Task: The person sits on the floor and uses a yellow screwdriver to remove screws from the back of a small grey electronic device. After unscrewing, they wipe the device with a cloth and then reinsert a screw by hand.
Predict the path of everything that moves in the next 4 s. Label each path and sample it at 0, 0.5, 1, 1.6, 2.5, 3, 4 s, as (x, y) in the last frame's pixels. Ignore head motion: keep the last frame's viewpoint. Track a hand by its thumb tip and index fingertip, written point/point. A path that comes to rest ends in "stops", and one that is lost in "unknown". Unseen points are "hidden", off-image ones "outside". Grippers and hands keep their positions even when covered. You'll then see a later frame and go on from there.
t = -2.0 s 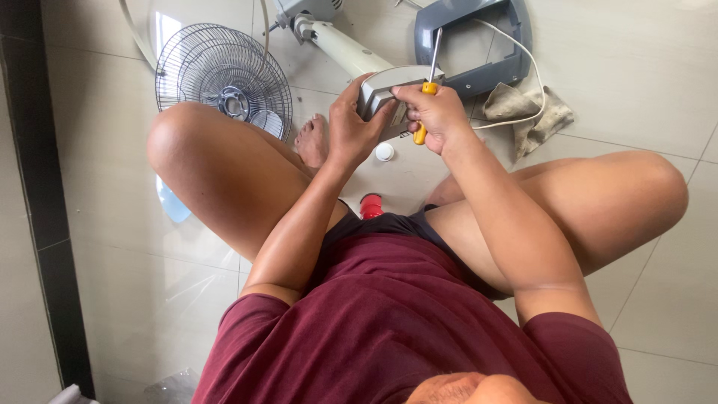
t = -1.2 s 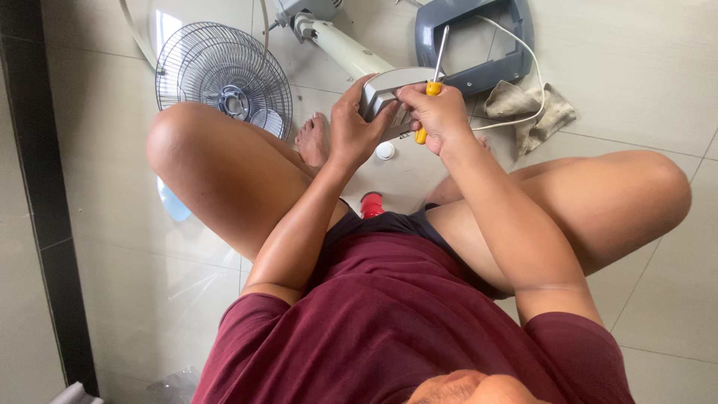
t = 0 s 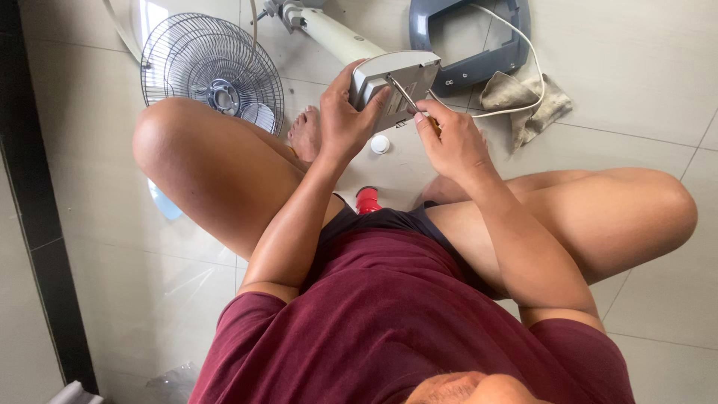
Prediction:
right hand: (419, 118)/(420, 108) (426, 128)/(426, 97) (432, 120)/(437, 104) (432, 120)/(437, 103) (439, 111)/(437, 103) (435, 112)/(437, 101) (438, 124)/(441, 115)

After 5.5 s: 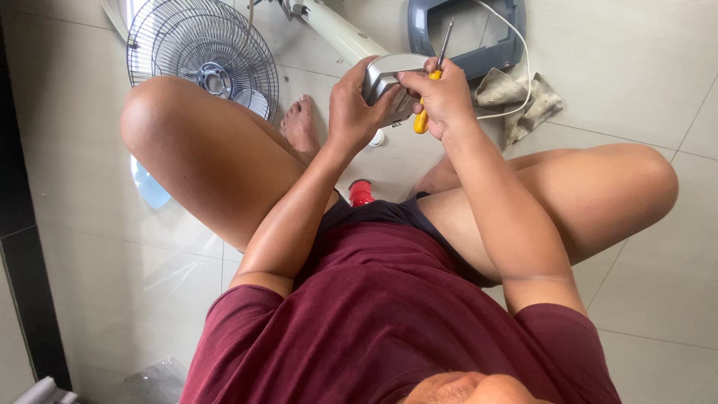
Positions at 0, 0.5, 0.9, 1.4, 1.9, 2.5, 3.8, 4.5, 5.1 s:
yellow-handled screwdriver: (434, 77) (452, 105) (393, 137) (373, 123) (381, 112) (399, 142) (411, 71) (433, 81) (434, 91)
grey fan base with neck and motor: (392, 85) (389, 60) (359, 53) (355, 62) (356, 57) (352, 53) (347, 75) (354, 100) (364, 76)
left hand: (398, 87)/(382, 61) (379, 47)/(363, 39) (342, 18)/(316, 20) (351, 40)/(324, 31) (344, 35)/(323, 27) (338, 30)/(320, 33) (372, 66)/(365, 35) (385, 87)/(372, 62) (376, 30)/(352, 14)
right hand: (403, 74)/(427, 68) (418, 114)/(445, 107) (367, 143)/(383, 136) (350, 109)/(366, 108) (366, 113)/(376, 111) (390, 143)/(401, 153) (380, 73)/(405, 60) (412, 82)/(430, 70) (428, 96)/(427, 69)

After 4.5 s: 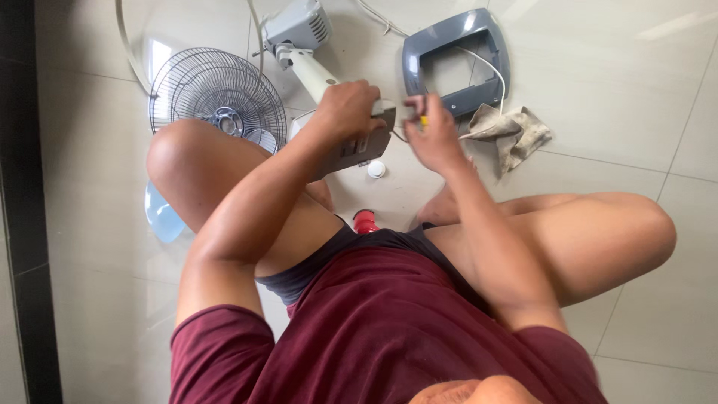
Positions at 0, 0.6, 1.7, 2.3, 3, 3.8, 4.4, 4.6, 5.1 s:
yellow-handled screwdriver: (423, 118) (423, 126) (415, 126) (412, 125) (419, 121) (409, 124) (415, 131) stops
grey fan base with neck and motor: (353, 137) (361, 116) (369, 134) (369, 136) (371, 140) (370, 142) stops
left hand: (381, 124)/(369, 104) (370, 77)/(350, 66) (378, 107)/(375, 80) (380, 107)/(376, 80) (379, 114)/(375, 87) (377, 115)/(372, 87) (378, 119)/(374, 94) stops
right hand: (404, 119)/(420, 109) (418, 131)/(416, 108) (410, 129)/(406, 113) (417, 133)/(412, 106) (414, 122)/(419, 124) (418, 127)/(416, 107) (417, 142)/(412, 122) (417, 135)/(414, 151) (416, 133)/(412, 124)

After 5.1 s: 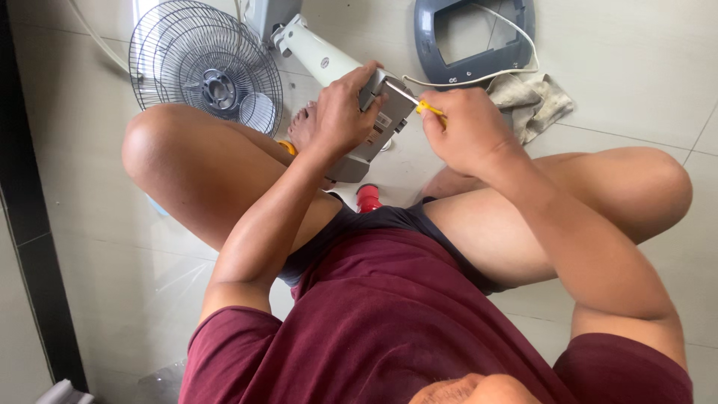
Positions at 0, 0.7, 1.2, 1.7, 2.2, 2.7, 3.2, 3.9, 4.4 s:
yellow-handled screwdriver: (422, 105) (413, 110) (417, 112) (421, 101) (419, 99) (455, 77) (437, 87) (465, 94) (448, 72)
grey fan base with neck and motor: (374, 125) (372, 124) (373, 124) (371, 122) (366, 116) (373, 111) (378, 107) (378, 105) (375, 87)
left hand: (380, 98)/(377, 66) (381, 93)/(378, 63) (381, 93)/(377, 63) (380, 94)/(377, 62) (377, 84)/(373, 50) (380, 75)/(374, 41) (383, 70)/(377, 36) (382, 69)/(377, 35) (370, 58)/(340, 15)
right hand: (424, 110)/(419, 99) (422, 127)/(418, 95) (425, 121)/(408, 100) (429, 125)/(416, 89) (422, 116)/(411, 83) (459, 78)/(447, 76) (441, 89)/(430, 84) (438, 85)/(457, 89) (402, 75)/(441, 69)

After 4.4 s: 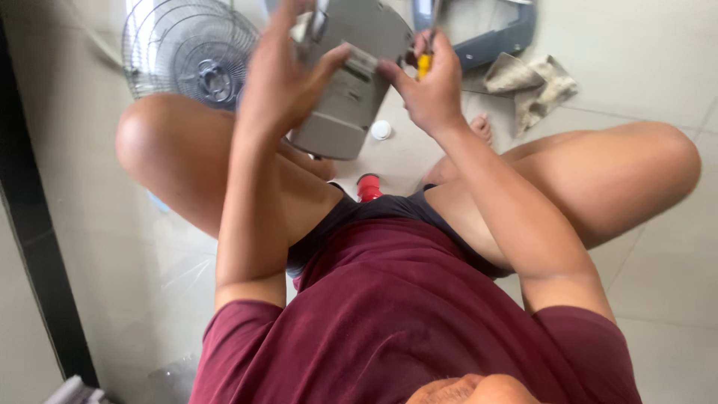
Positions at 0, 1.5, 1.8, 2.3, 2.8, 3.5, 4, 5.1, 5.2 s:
yellow-handled screwdriver: (426, 56) (424, 112) stops
grey fan base with neck and motor: (348, 76) (305, 25) (295, 22) (281, 16) (284, 18) (271, 10) (289, 44) (292, 59) (295, 67)
stained beige cloth: (510, 98) (510, 98) (492, 101) hidden (49, 81) (78, 93) (187, 87) (74, 139) (79, 144)
left hand: (338, 46)/outside (252, 57)/(240, 38) (242, 57)/(235, 39) (233, 53)/(223, 36) (243, 69)/(229, 48) (240, 68)/(230, 54) (260, 78)/(243, 58) (270, 75)/(246, 54) (274, 78)/(247, 54)
right hand: (377, 62)/(418, 54) (505, 68)/(539, 28) (498, 75)/(504, 74) (430, 32)/(432, 46) (320, 59)/(282, 19) (298, 74)/(268, 26) (235, 54)/(219, 22) (278, 19)/(268, 9) (283, 24)/(264, 12)

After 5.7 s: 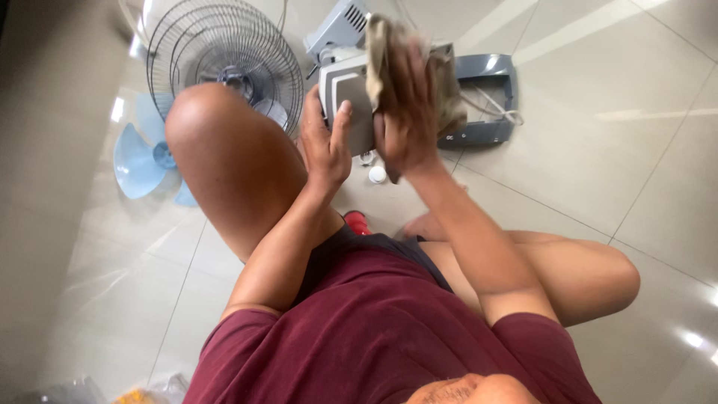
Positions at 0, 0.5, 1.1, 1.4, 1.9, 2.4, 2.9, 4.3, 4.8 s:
grey fan base with neck and motor: (376, 99) (390, 90) (384, 77) (388, 67) (389, 62) (397, 96) (399, 105) (392, 132) (397, 123)
stained beige cloth: (406, 90) (400, 107) (391, 101) (379, 88) (382, 104) (414, 39) (412, 79) (383, 101) (414, 92)
left hand: (345, 106)/(330, 85) (348, 98)/(337, 75) (338, 88)/(332, 73) (339, 87)/(335, 70) (338, 85)/(335, 71) (356, 98)/(348, 77) (370, 111)/(358, 83) (395, 123)/(385, 99) (401, 114)/(382, 93)
right hand: (375, 96)/(382, 51) (376, 139)/(379, 100) (408, 127)/(404, 114) (390, 115)/(387, 103) (398, 124)/(395, 108) (438, 23)/(437, 8) (430, 49)/(426, 47) (395, 109)/(387, 103) (423, 85)/(422, 78)

